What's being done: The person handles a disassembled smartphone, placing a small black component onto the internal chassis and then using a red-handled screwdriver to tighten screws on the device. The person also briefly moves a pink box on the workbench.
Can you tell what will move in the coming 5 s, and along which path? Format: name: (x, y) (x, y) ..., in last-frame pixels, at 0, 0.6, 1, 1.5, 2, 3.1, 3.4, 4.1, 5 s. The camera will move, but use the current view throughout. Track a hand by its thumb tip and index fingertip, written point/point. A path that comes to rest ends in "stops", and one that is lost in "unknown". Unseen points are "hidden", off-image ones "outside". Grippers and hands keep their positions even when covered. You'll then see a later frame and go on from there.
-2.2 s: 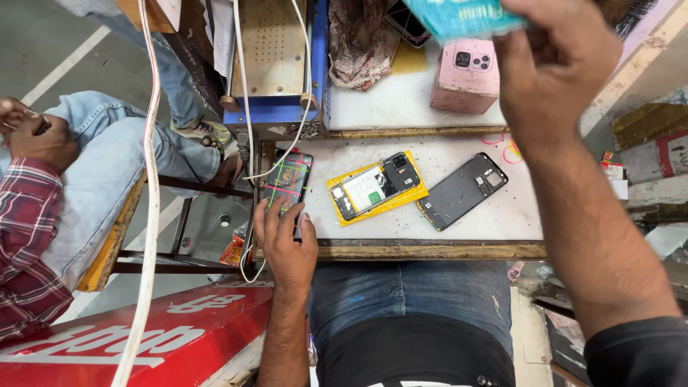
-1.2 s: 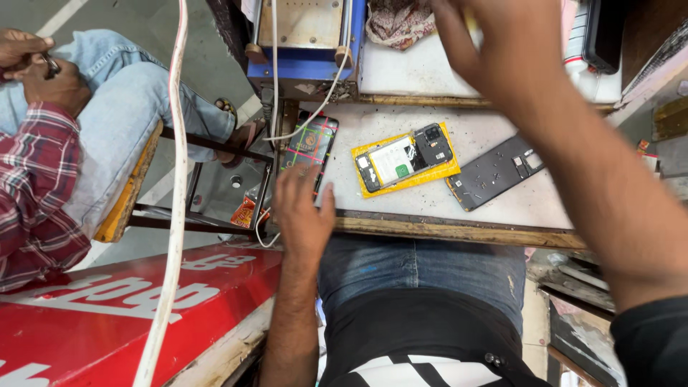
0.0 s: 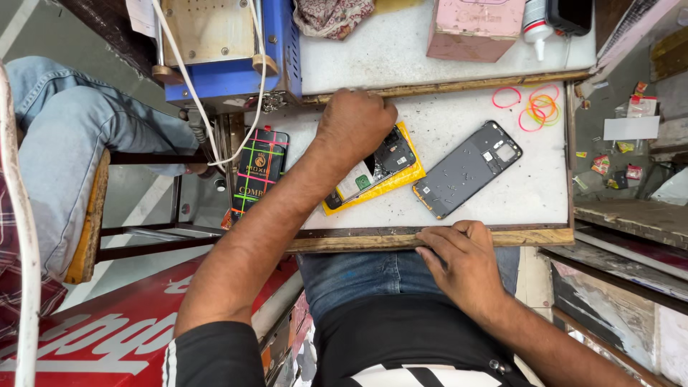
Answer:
red-handled screwdriver: hidden (365, 299) (373, 261) (346, 175) (332, 182) (306, 192) (302, 195) (308, 198) (313, 204)
left hand: (383, 115)/(380, 114) (346, 265)/(354, 265) (381, 265)/(390, 262) (366, 200)/(343, 170) (330, 190)/(324, 166) (325, 202)/(310, 182) (320, 200)/(305, 184) (318, 203)/(312, 188) (323, 200)/(320, 189)
right hand: (421, 251)/(422, 233) (397, 256)/(399, 215) (399, 251)/(400, 218) (465, 214)/(462, 208) (462, 214)/(459, 208) (463, 210)/(460, 205) (463, 209)/(460, 204) (463, 209)/(460, 204) (512, 199)/(519, 181)

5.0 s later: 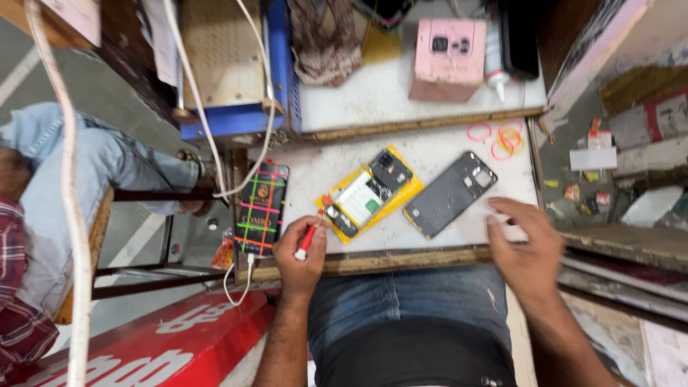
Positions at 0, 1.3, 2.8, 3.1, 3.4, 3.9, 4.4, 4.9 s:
red-handled screwdriver: (311, 232) (294, 224) (294, 225) (310, 230) (375, 225) stops
left hand: (320, 228)/(316, 218) (294, 227)/(292, 218) (296, 222)/(296, 217) (315, 229)/(307, 219) (382, 226)/(356, 207) (382, 227)/(365, 213) stops
right hand: (493, 220)/(497, 203) (452, 235)/(451, 227) (455, 235)/(461, 247) (445, 233)/(448, 242) (443, 233)/(447, 241) (442, 234)/(447, 242) (454, 231)/(451, 227) (429, 295)/(427, 286)

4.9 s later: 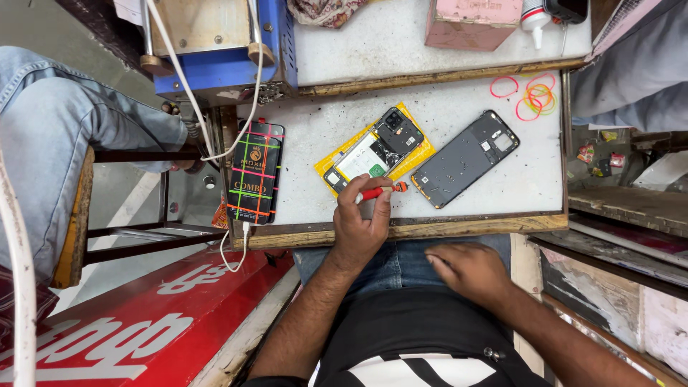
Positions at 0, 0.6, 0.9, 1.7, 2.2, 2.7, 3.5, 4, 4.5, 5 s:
red-handled screwdriver: (381, 190) (408, 181) (409, 182) (340, 168) (338, 169) (338, 169) (363, 151) stops
left hand: (388, 193)/(366, 178) (416, 184)/(401, 166) (418, 186)/(403, 171) (347, 167)/(320, 154) (341, 168)/(315, 156) (342, 169)/(315, 155) (377, 150)/(346, 131) (380, 151)/(348, 132) stops
right hand: (433, 261)/(431, 253) (435, 256)/(437, 246) (435, 253)/(438, 245) (401, 242)/(396, 232) (374, 226)/(370, 195) (377, 222)/(372, 196) (377, 222)/(379, 201) stops

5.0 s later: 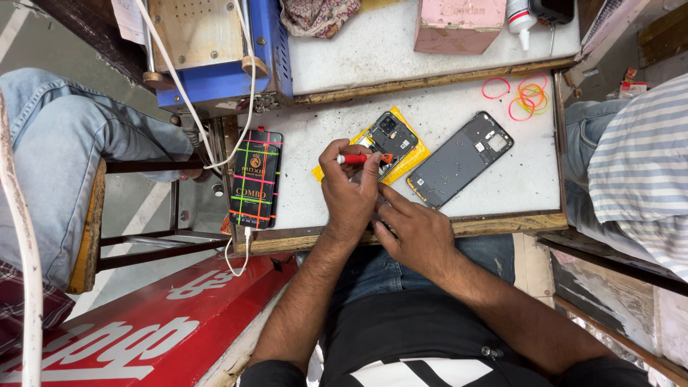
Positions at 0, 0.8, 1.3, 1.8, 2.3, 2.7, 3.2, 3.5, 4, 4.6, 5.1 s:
red-handled screwdriver: (363, 158) (363, 158) (363, 158) (362, 159) (361, 160) (360, 160) (361, 160) (361, 160) (351, 156) stops
left hand: (378, 158)/(348, 141) (373, 157)/(349, 140) (372, 157)/(349, 140) (371, 158)/(348, 141) (371, 158)/(346, 142) (372, 159)/(345, 144) (372, 160)/(346, 145) (371, 160)/(345, 144) (358, 154)/(331, 140) (357, 149)/(332, 134) (358, 148)/(333, 134)
right hand: (378, 227)/(378, 207) (378, 226)/(378, 208) (378, 225)/(377, 207) (378, 227)/(377, 207) (377, 226)/(378, 208) (378, 226)/(376, 206) (377, 226)/(375, 207) (377, 227)/(375, 207) (381, 223)/(376, 202) (401, 173)/(402, 157) (411, 167)/(406, 156)

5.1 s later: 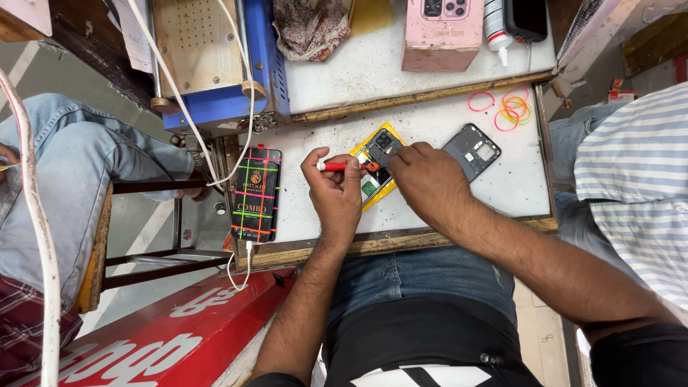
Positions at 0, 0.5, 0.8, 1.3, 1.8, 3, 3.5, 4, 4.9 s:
right hand: (406, 179)/(400, 168) (402, 182)/(402, 175) (396, 181)/(398, 176) (398, 182)/(397, 170) (398, 175)/(397, 164) (431, 194)/(417, 187) (434, 196)/(415, 158) (514, 238)/(610, 181) (393, 210)/(388, 178)

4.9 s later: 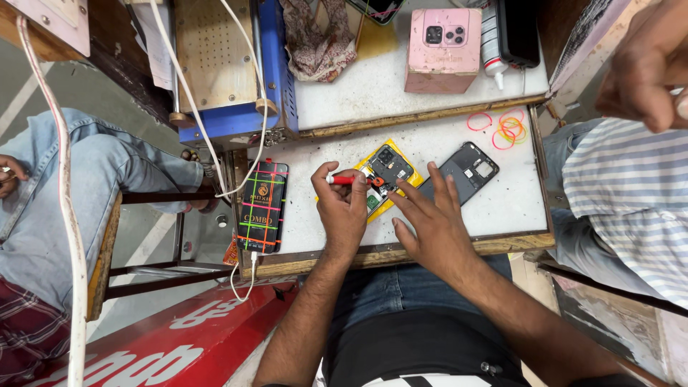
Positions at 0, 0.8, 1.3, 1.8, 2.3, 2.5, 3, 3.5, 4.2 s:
right hand: (395, 224)/(390, 193) (392, 227)/(392, 192) (392, 226)/(392, 192) (393, 226)/(392, 192) (393, 226)/(393, 192) (401, 220)/(407, 185) (414, 222)/(407, 205) (394, 231)/(395, 192) (405, 223)/(407, 194)

